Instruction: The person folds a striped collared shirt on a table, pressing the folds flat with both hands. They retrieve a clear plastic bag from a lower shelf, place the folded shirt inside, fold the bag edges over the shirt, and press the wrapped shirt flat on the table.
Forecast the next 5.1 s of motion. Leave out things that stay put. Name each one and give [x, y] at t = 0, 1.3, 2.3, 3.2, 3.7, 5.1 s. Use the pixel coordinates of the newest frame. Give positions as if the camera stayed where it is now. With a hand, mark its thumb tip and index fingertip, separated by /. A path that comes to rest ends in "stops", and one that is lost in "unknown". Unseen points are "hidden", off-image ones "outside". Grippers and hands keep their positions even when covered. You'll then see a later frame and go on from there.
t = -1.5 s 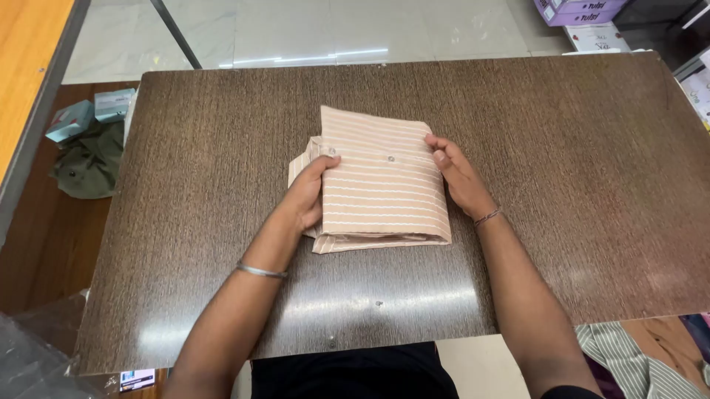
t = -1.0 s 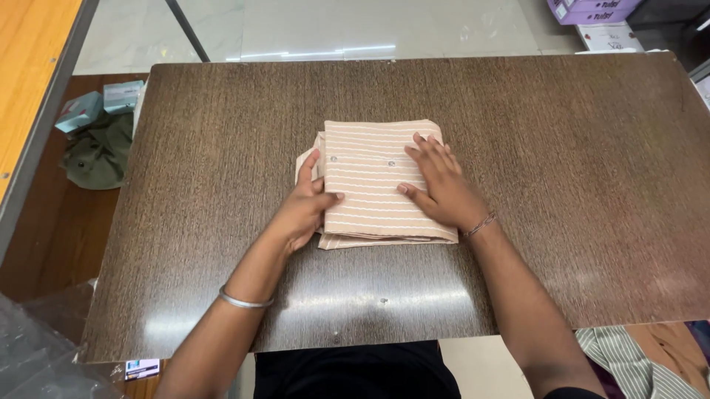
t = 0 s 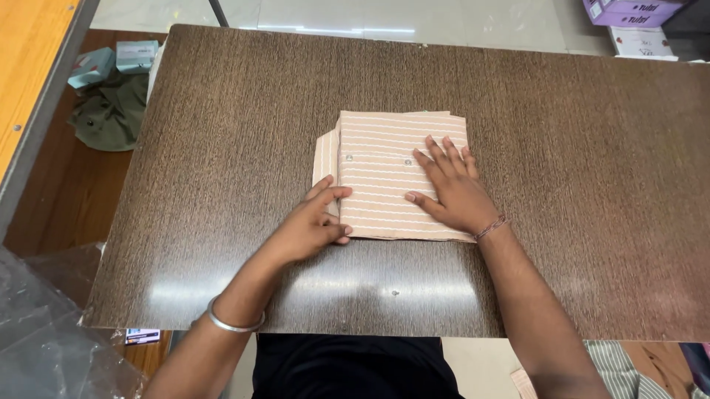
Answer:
left hand: [346, 230]/[351, 194] [402, 215]/[395, 166] [407, 216]/[399, 167] stops
right hand: [408, 196]/[416, 151] [411, 195]/[420, 150] [442, 156]/[457, 125] [443, 158]/[456, 128] [442, 155]/[458, 123] [407, 180]/[414, 142]

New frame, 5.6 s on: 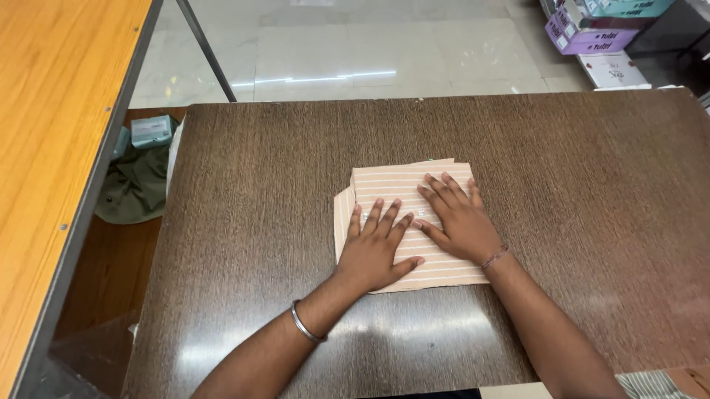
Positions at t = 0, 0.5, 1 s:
right hand: [418, 223]/[421, 187] [413, 232]/[413, 196] [423, 250]/[425, 209]

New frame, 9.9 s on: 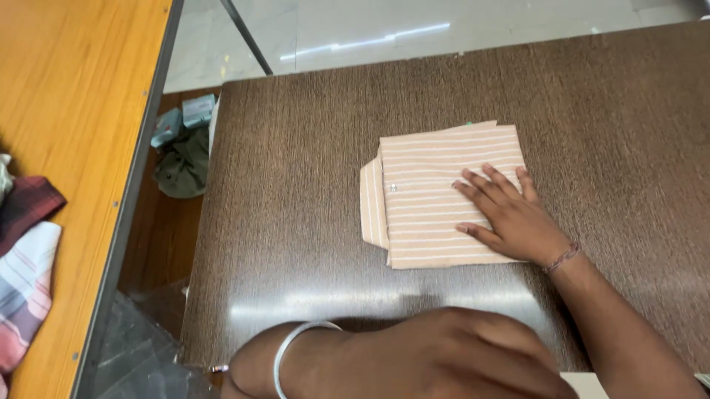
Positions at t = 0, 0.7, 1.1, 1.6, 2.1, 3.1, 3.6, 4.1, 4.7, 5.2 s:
left hand: outside [425, 229]/[414, 179] [424, 227]/[414, 178] [424, 229]/[415, 180] [424, 228]/[414, 179] [418, 226]/[410, 180] stops
right hand: [462, 227]/[459, 181] [469, 209]/[480, 164] [471, 206]/[479, 163] [490, 195]/[502, 156] [492, 192]/[501, 156] [486, 196]/[497, 159] stops

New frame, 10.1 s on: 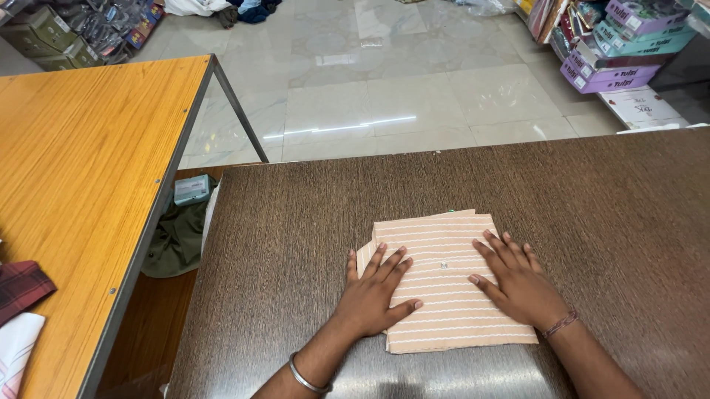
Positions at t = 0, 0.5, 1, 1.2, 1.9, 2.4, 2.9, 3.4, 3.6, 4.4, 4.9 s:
left hand: [419, 304]/[406, 260] [438, 327]/[434, 274] [436, 328]/[431, 274] [436, 328]/[431, 274] [435, 329]/[430, 273] [433, 334]/[428, 273] [428, 354]/[428, 270] [426, 356]/[427, 271] [426, 356]/[427, 272] [426, 366]/[426, 280] [421, 366]/[423, 280]
right hand: [474, 277]/[477, 238] [441, 307]/[442, 259] [438, 315]/[440, 261] [440, 316]/[440, 262] [441, 313]/[440, 263] [447, 309]/[445, 264] [447, 308]/[442, 260] [446, 308]/[442, 261] [446, 308]/[443, 261] [446, 318]/[440, 269] [442, 318]/[438, 269]

